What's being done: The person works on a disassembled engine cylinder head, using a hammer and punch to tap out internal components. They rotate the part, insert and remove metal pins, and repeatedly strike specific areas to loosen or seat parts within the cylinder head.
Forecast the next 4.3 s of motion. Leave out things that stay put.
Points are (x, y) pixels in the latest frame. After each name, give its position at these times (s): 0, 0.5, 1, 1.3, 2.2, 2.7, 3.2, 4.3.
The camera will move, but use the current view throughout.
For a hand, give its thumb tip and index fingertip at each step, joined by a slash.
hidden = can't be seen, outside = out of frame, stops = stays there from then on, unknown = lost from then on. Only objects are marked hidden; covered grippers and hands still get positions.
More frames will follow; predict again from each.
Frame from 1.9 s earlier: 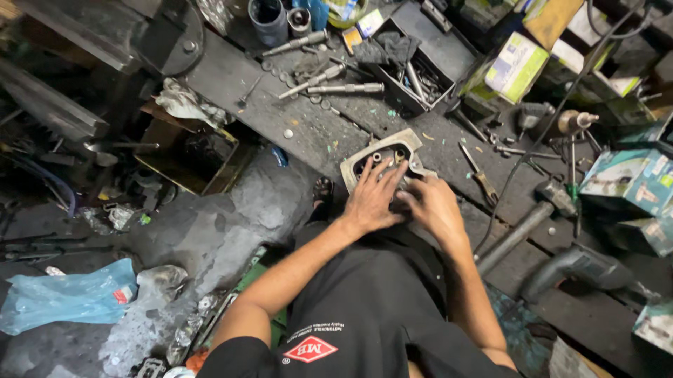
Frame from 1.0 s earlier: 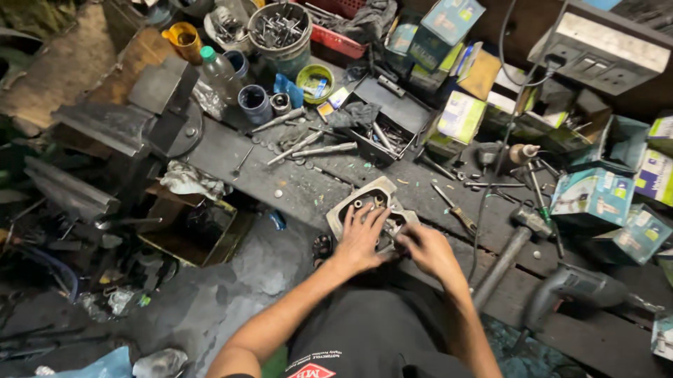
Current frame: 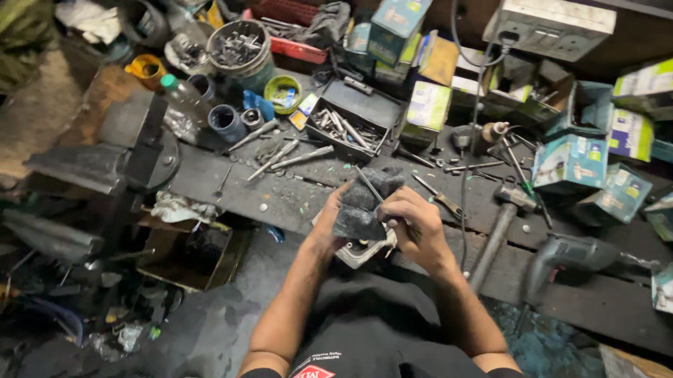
aluminium engine cylinder head: (360, 242) (360, 242) (360, 242) (366, 215) (403, 221) (386, 226) (386, 257) (373, 250)
dark grey rag: (363, 205) (350, 201) (287, 131) (287, 131) (287, 131) (287, 131) hidden hidden
steel engine valve: (370, 187) (367, 209) (435, 235) (486, 216) (491, 239) (452, 229) (423, 240) (374, 257)
left hand: (354, 184)/(370, 184) (335, 185)/(329, 192) (310, 175)/(303, 157) (416, 239)/(413, 192) (368, 231)/(347, 213) (401, 264)/(342, 233) (382, 290)/(345, 243) (356, 272)/(354, 260)
right hand: (392, 221)/(386, 212) (373, 220)/(372, 223) (454, 240)/(441, 248) (489, 230)/(478, 242) (478, 236)/(482, 232) (469, 223)/(472, 212) (414, 246)/(423, 236) (375, 261)/(376, 254)

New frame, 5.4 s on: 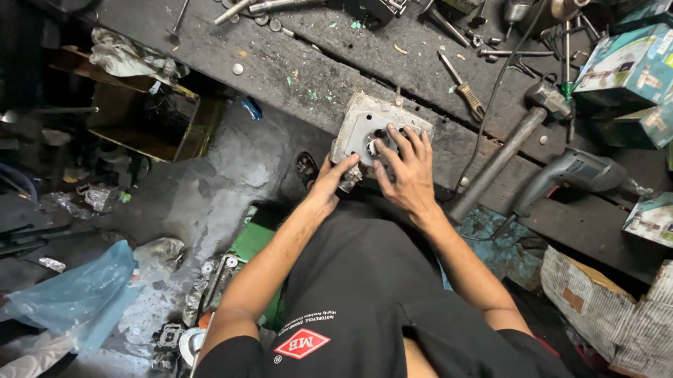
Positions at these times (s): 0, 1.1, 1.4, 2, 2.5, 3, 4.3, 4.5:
steel engine valve: (375, 147) (376, 149) (377, 151) (383, 145) (383, 147) (384, 148) (389, 132) (418, 124)
right hand: (375, 164)/(376, 143) (373, 169)/(379, 145) (378, 175)/(380, 149) (378, 169)/(384, 145) (388, 157)/(390, 145) (384, 156)/(392, 141) (396, 140)/(401, 113) (513, 97)/(534, 68)

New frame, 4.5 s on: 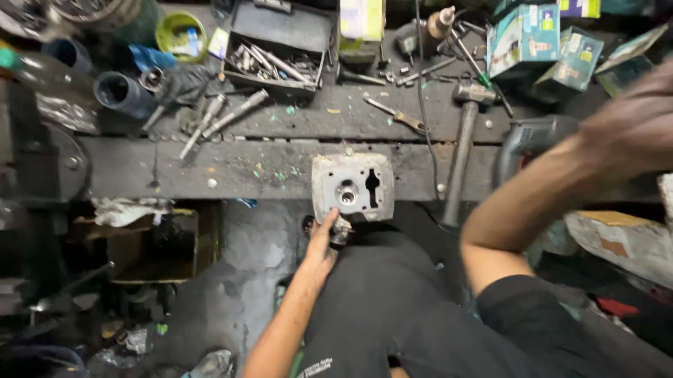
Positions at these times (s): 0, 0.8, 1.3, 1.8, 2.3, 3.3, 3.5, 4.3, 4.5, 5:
aluminium engine cylinder head: (352, 187) (357, 193) (360, 199) (353, 175) (350, 179) (349, 187) (349, 189) (358, 198) (354, 189) (357, 190)
steel engine valve: (367, 168) (448, 103) (444, 113) stops
slim knurled steel punch: (203, 126) (203, 126) (203, 126) (203, 126) (203, 126) (203, 126) (203, 126) (203, 126) (203, 126) (226, 149)
left hand: (335, 214)/(332, 206) (354, 229)/(308, 195) (349, 229)/(315, 193) (344, 215)/(364, 186) (358, 217)/(391, 201) (328, 178)/(328, 154) (330, 206)/(305, 184) (241, 150)/(221, 131) (196, 150)/(175, 136) (255, 183)/(241, 160)
right hand: (416, 126)/(421, 97) (454, 98)/(464, 86) (382, 175)/(381, 158) (400, 152)/(376, 145) (394, 158)/(380, 146) (400, 183)/(398, 177) (394, 159)/(395, 148) (392, 201)/(397, 188) (391, 200)/(394, 187) (390, 210)/(396, 197)

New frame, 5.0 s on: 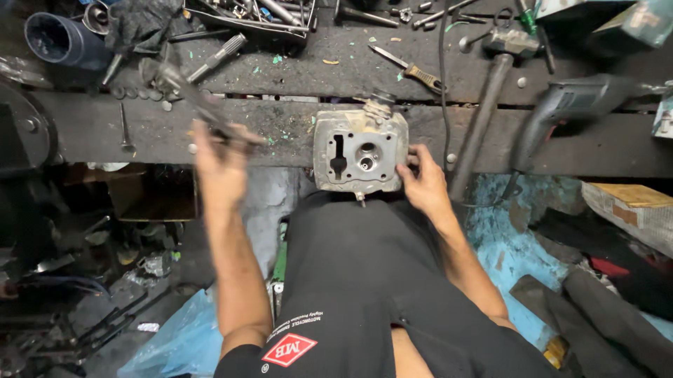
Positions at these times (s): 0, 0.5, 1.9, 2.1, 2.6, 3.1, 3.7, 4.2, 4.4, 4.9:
aluminium engine cylinder head: (361, 150) (363, 156) (365, 167) stops
long-handled steel hammer: (486, 105) (486, 105) (594, 203) (573, 221) (601, 261) (472, 186) (480, 186) (474, 191) (470, 189) (462, 196)
slim knurled steel punch: (200, 103) (370, 150) (388, 167) (387, 168) (389, 173) (377, 178) (297, 92) (286, 82) stops
shiny knurled steel punch: (216, 59) (216, 59) (216, 59) (216, 59) (216, 59) (216, 59) (216, 59) (215, 61) (233, 72) (305, 104)
left hand: (241, 141)/(221, 113) (361, 169)/(373, 156) (370, 180)/(382, 160) (372, 180)/(381, 161) (371, 182)/(383, 167) (365, 182)/(375, 170) (269, 102)/(276, 82) (203, 82)/(198, 69) (233, 93)/(228, 82) (290, 111)/(277, 103)
right hand: (399, 166)/(407, 151) (400, 175)/(405, 160) (505, 171)/(493, 167) (462, 197)/(454, 202) (557, 280)/(522, 251) (470, 185)/(461, 186) (478, 174)/(467, 181) (470, 179)/(461, 184) (467, 177)/(458, 184) (457, 186)/(449, 193)

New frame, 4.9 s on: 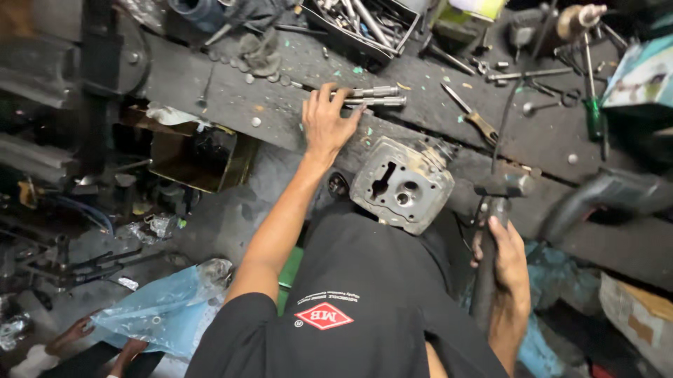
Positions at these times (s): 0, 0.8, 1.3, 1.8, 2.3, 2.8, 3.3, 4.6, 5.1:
shiny knurled steel punch: (370, 102) (380, 85) stops
thick steel punch: (220, 35) (234, 13) (248, 11) (298, 47) (427, 173) (422, 178) (442, 186) (438, 181) (441, 187)
left hand: (356, 104)/(346, 93) (245, 28)/(236, 7) (233, 36)/(227, 5) (306, 74)/(309, 63) (416, 192)/(434, 181) (408, 192)/(423, 183) (412, 190)/(428, 181) stops
right hand: (493, 219)/(481, 225) (488, 221)/(477, 226) (495, 215)/(486, 219) (495, 217)/(487, 221) (488, 216)/(483, 220) (487, 217)/(481, 221) (498, 236)/(490, 227) (491, 245)/(479, 226) (485, 240)/(479, 241)

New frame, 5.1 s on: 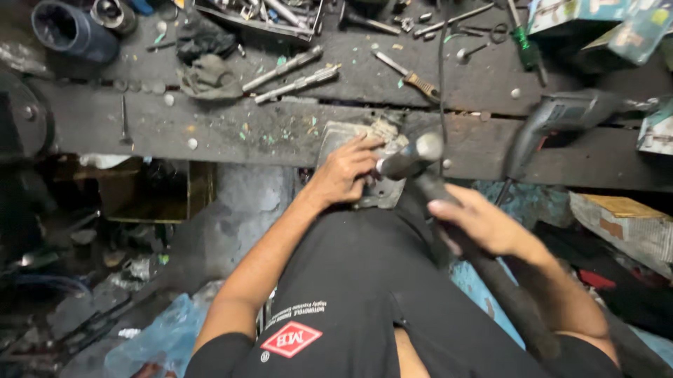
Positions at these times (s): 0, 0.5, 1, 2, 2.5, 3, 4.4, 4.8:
long-handled steel hammer: (447, 205) (435, 199) (452, 202) (459, 206) (453, 206) (446, 202) (463, 153) (473, 112)
thick steel punch: (380, 167) (371, 168) (382, 164) (380, 165) (382, 167) (381, 166) (307, 140) (313, 139)
left hand: (359, 176)/(373, 167) (357, 174)/(372, 166) (359, 177)/(372, 165) (361, 174)/(369, 168) (359, 176)/(370, 170) (362, 176)/(373, 166) (337, 160)/(307, 128) (340, 168)/(304, 141)
right hand: (434, 207)/(431, 208) (421, 201)/(424, 194) (433, 207)/(430, 180) (442, 211)/(433, 189) (435, 209)/(430, 197) (430, 207)/(424, 190) (452, 139)/(471, 132) (412, 161)/(421, 161)

